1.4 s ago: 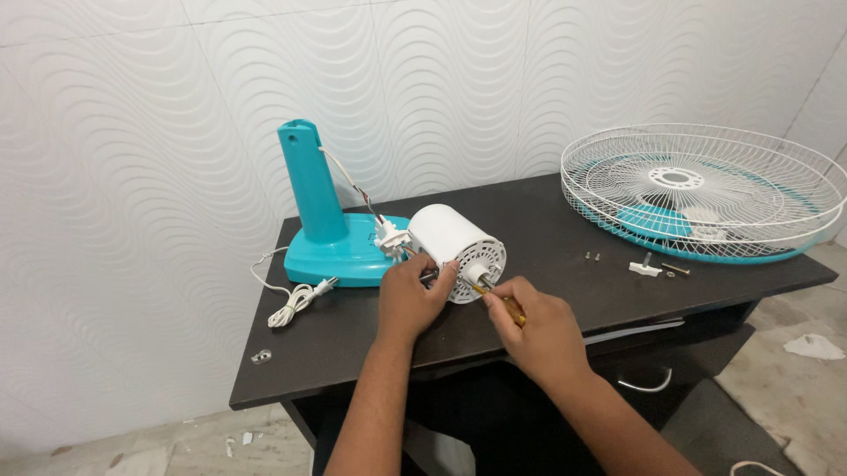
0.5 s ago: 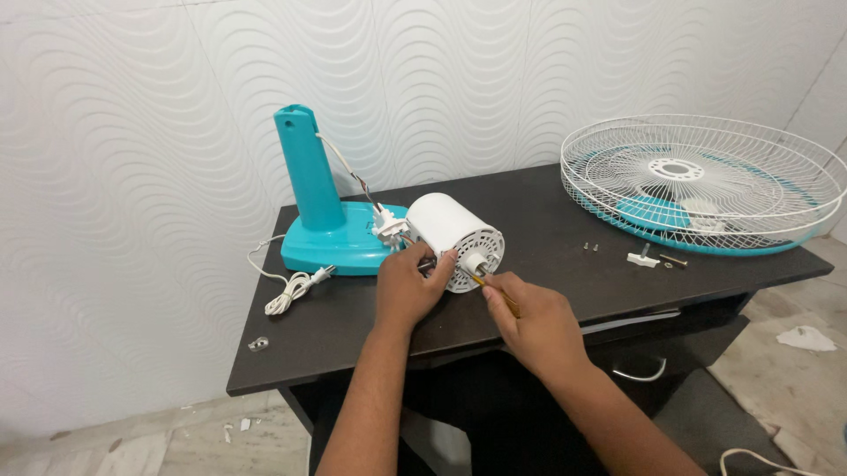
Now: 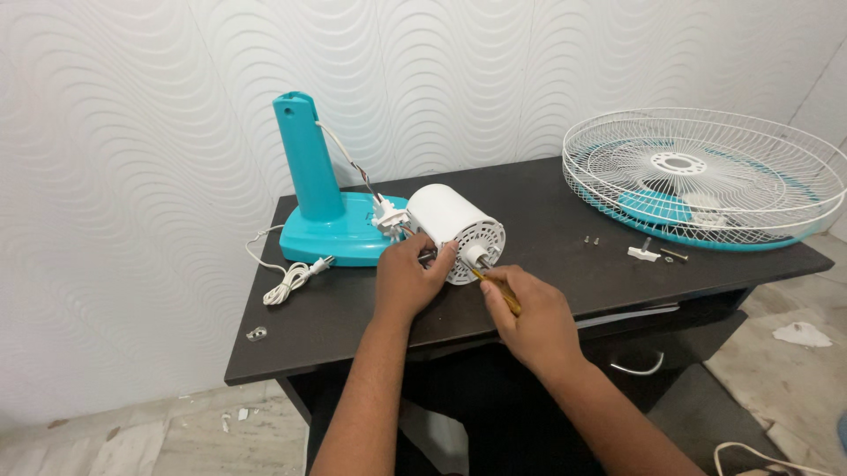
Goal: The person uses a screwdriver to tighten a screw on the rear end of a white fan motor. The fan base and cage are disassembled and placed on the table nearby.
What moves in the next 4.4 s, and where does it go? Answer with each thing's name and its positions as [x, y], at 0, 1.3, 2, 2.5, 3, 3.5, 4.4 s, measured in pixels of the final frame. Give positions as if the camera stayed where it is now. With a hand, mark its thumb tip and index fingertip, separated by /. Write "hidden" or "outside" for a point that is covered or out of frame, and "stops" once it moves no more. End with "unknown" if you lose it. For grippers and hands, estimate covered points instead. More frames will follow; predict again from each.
yellow-handled screwdriver: [492, 286] [492, 282] [474, 260] [476, 269] stops
right hand: [484, 284]/[488, 272] [480, 285]/[489, 278] [458, 265]/[465, 256] [460, 267]/[466, 258] [457, 265]/[465, 256] [452, 271]/[464, 258] [457, 266]/[464, 257]

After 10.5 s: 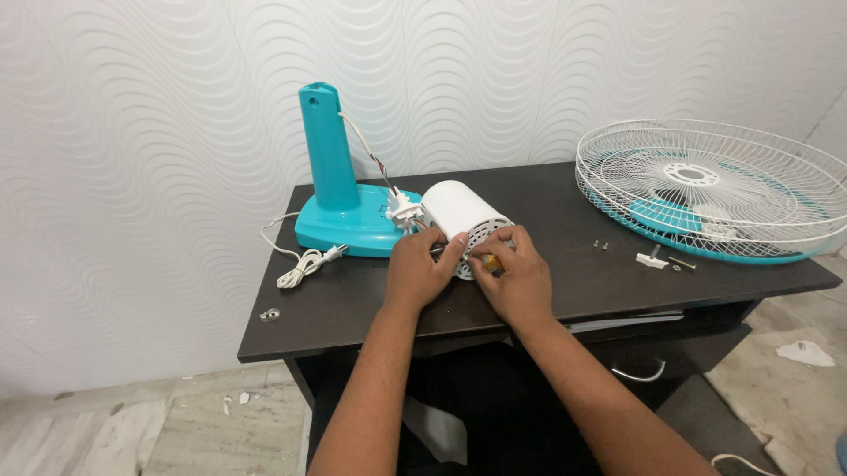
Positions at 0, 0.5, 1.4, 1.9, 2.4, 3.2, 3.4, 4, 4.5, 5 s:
yellow-handled screwdriver: [492, 263] [492, 262] [492, 261] [491, 263] [492, 263] [491, 262] [496, 259] [566, 248] [515, 286] [507, 284]
right hand: [472, 263]/[478, 253] [469, 264]/[479, 253] [473, 260]/[480, 254] [471, 263]/[479, 255] [472, 261]/[479, 254] [473, 261]/[481, 255] [476, 257]/[487, 252] [545, 239]/[535, 230] [521, 244]/[520, 237] [543, 237]/[542, 225]

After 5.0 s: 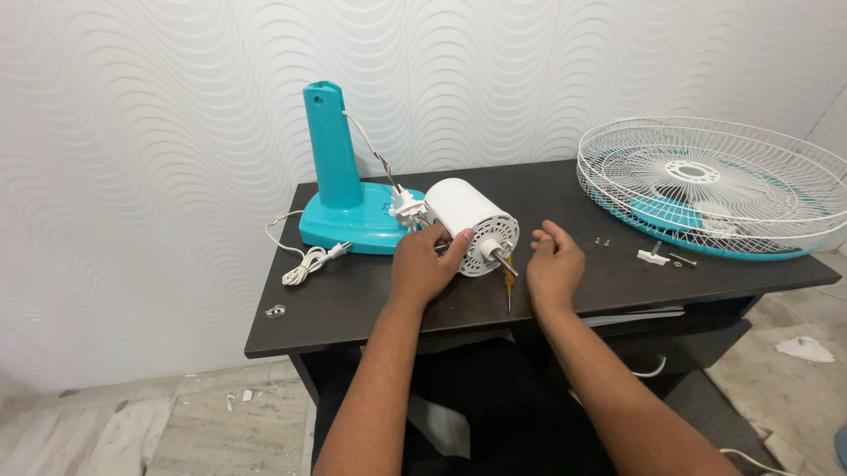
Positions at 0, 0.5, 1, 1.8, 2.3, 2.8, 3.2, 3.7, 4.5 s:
right hand: [545, 235]/[544, 223] [524, 235]/[527, 230] [592, 264]/[596, 250] [598, 268]/[600, 261] [583, 312]/[600, 288] [562, 302]/[597, 282] [558, 293]/[596, 277] [557, 284]/[597, 268] [563, 297]/[586, 278]

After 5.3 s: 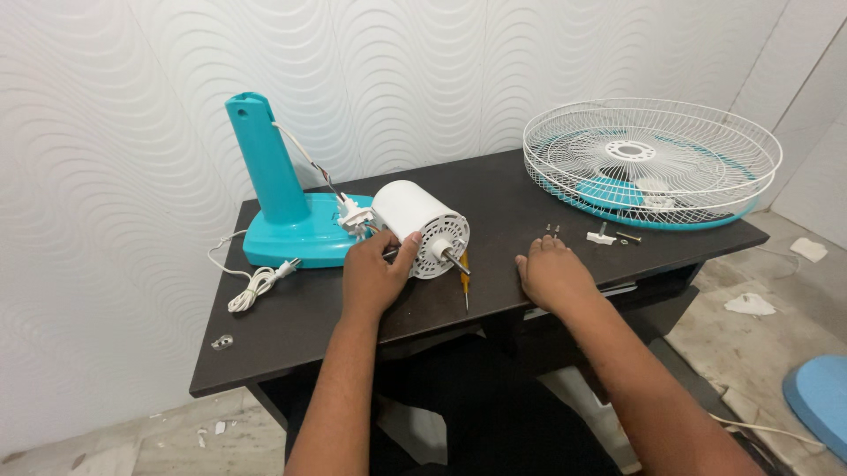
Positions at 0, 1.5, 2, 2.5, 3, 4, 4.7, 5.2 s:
right hand: [520, 259]/[541, 242] [488, 283]/[476, 259] [476, 288]/[463, 260] [468, 286]/[472, 284] [470, 278]/[465, 278] [468, 278]/[464, 285] [468, 278]/[470, 291] [469, 273]/[460, 276]

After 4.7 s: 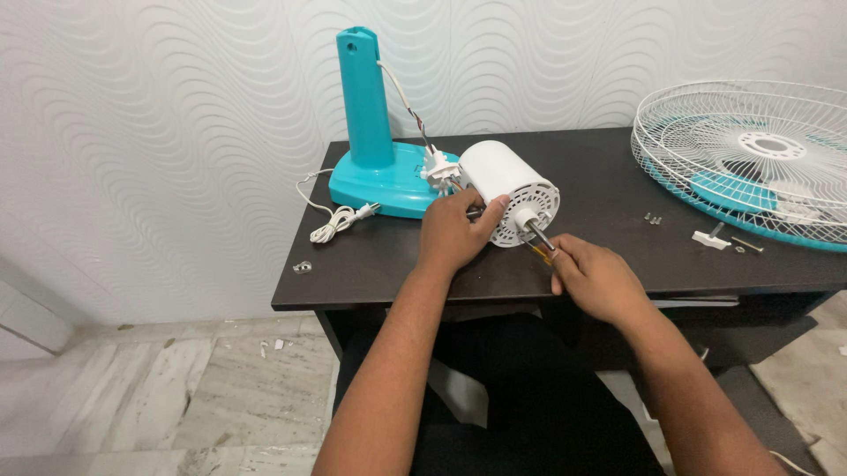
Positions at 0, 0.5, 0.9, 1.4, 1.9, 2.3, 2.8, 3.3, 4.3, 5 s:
right hand: [554, 254]/[552, 268] [558, 248]/[544, 250] [559, 248]/[545, 253] [562, 246]/[545, 249] [559, 245]/[539, 251] [549, 243]/[533, 253] [549, 241]/[536, 252] [543, 245]/[532, 258] [548, 267]/[551, 255] [564, 248]/[562, 246]

